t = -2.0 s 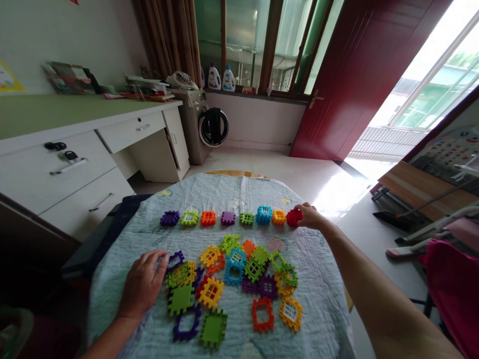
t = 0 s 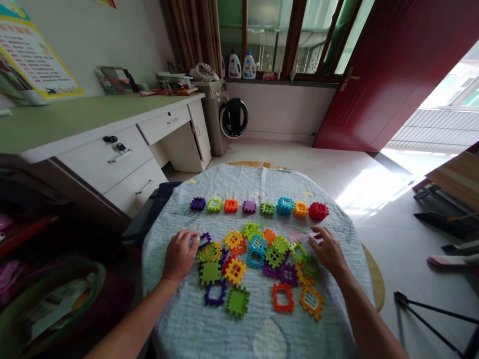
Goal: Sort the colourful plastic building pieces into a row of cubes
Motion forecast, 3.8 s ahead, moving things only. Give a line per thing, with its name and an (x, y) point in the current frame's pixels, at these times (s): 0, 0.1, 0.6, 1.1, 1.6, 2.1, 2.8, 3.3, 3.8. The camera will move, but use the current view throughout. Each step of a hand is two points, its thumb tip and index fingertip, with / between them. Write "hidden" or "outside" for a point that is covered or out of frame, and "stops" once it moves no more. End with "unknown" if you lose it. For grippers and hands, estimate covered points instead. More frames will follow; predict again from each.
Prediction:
blue window building piece: (255, 257) (255, 257) (255, 257) (255, 257) (255, 257) (255, 257) (261, 260) (256, 267) (250, 262)
left hand: (198, 237)/(198, 236) (198, 237)/(198, 236) (202, 240)/(201, 238) (224, 275)/(227, 259) (228, 278)/(238, 261) (230, 284)/(241, 265) (260, 272)/(261, 255) (257, 261)/(262, 261) (205, 234)/(206, 230)
right hand: (311, 237)/(309, 230) (309, 239)/(307, 233) (307, 238)/(306, 236) (306, 238)/(308, 234) (307, 238)/(308, 234) (308, 239)/(308, 235) (307, 238)/(308, 235) (308, 238)/(307, 235) (267, 263)/(263, 249)

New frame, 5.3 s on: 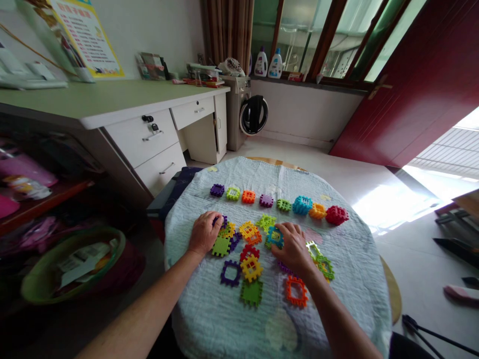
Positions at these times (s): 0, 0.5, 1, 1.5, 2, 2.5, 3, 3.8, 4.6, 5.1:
blue lattice building piece: (275, 235) (311, 198) (304, 200) stops
blue window building piece: (272, 241) (310, 202) (302, 204) hidden hidden hidden hidden hidden hidden hidden
solid lime building piece: hidden hidden hidden (315, 248) (314, 248) (312, 244) (289, 240) (287, 236) (295, 240) (295, 240)
lime frame building piece: (313, 250) (313, 250) (313, 250) hidden hidden hidden hidden hidden (311, 248) (309, 235)
right hand: (276, 244)/(274, 227) (310, 205)/(309, 193) (304, 207)/(304, 194) (319, 240)/(317, 228) (311, 255)/(312, 242) (313, 245)/(311, 242) (297, 246)/(293, 242) (293, 243)/(289, 242) (313, 255)/(313, 242) (309, 244)/(307, 229)

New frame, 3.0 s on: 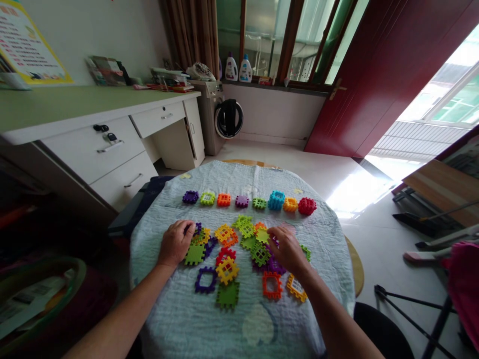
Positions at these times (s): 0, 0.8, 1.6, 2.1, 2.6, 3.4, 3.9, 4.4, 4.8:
solid lime building piece: (263, 236) (262, 232) (270, 235) (270, 235) (270, 235) (269, 234) (272, 232) (234, 211) (211, 198)
lime frame building piece: hidden hidden (287, 240) (283, 229) hidden hidden hidden hidden hidden
right hand: (270, 241)/(267, 238) (267, 238)/(264, 238) (287, 247)/(287, 234) (282, 237)/(280, 223) (268, 242)/(269, 227) (264, 240)/(270, 229) (269, 237)/(273, 227) (232, 219)/(234, 207) (211, 204)/(214, 194)

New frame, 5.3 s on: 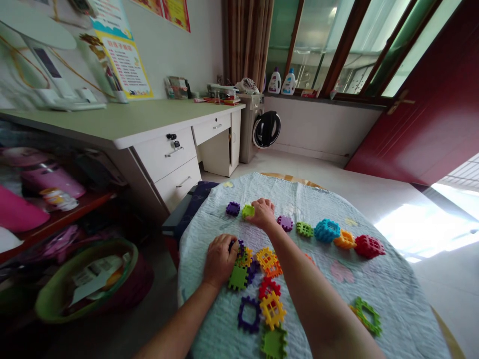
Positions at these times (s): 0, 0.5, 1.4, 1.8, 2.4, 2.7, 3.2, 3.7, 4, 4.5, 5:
green lattice building piece: (242, 259) (242, 259) (242, 259) (242, 259) (237, 254) (239, 259) (236, 254) (241, 253) (239, 252) (241, 245) (251, 265)
dark purple frame building piece: (239, 246) (239, 246) (239, 246) (239, 246) (239, 246) (239, 246) (236, 248) (233, 249) (227, 248) (224, 247) (221, 245)
left hand: (237, 242)/(238, 242) (238, 243)/(239, 242) (239, 226)/(245, 224) (241, 227)/(247, 226) (239, 258)/(241, 246) (241, 269)/(243, 245) (236, 264)/(238, 254) (234, 258)/(232, 258) (229, 257)/(230, 249) (240, 249)/(244, 247) (252, 272)/(256, 254)
right hand: (247, 218)/(251, 207) (290, 247)/(289, 234) (352, 289)/(347, 279) (352, 289)/(347, 279) (354, 291)/(348, 281) (351, 291)/(346, 282) (348, 291)/(345, 281) (348, 292)/(344, 283) stops

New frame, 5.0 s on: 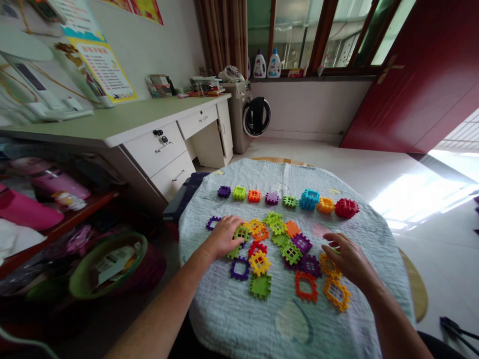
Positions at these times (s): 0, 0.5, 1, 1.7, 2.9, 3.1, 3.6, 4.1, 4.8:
green lattice building piece: (241, 233) (238, 230) hidden hidden (294, 200) (294, 200) (294, 200) (294, 200) (290, 198)
solid green building piece: (234, 250) (234, 250) (232, 250) (233, 249) (296, 202) (296, 202) (297, 202) (296, 202) hidden
left hand: (241, 238)/(245, 225) (240, 241)/(242, 225) (226, 258)/(239, 241) (226, 257)/(236, 243) (289, 207)/(291, 198) (287, 207)/(291, 198) (289, 208)/(292, 199) (289, 208)/(293, 195) (242, 236)/(243, 225)
right hand: (323, 245)/(322, 240) (323, 244)/(322, 240) (322, 245)/(321, 241) (325, 244)/(323, 239) (335, 240)/(332, 235) (335, 239)/(332, 235) (337, 240)/(334, 235) (341, 239)/(338, 234) (341, 264)/(333, 251)

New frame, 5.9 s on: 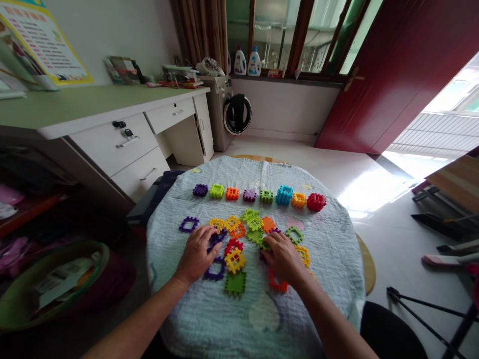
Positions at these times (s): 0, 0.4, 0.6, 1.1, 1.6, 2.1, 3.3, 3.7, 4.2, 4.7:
green round-hole building piece: (293, 235) (293, 235) (293, 235) (293, 235) (294, 237) (294, 236) (266, 196) (264, 195) hidden hidden
green lattice building piece: (266, 244) (274, 237) (273, 237) (299, 222) (295, 233) (294, 232) (267, 194) stops
right hand: (263, 252)/(262, 248) (280, 236)/(280, 224) (283, 244)/(276, 224) (296, 231)/(299, 216) (294, 240)/(297, 228) (292, 237)/(297, 230) (272, 201)/(271, 191) (268, 199)/(266, 190) (264, 202)/(262, 193) (255, 222)/(255, 213)

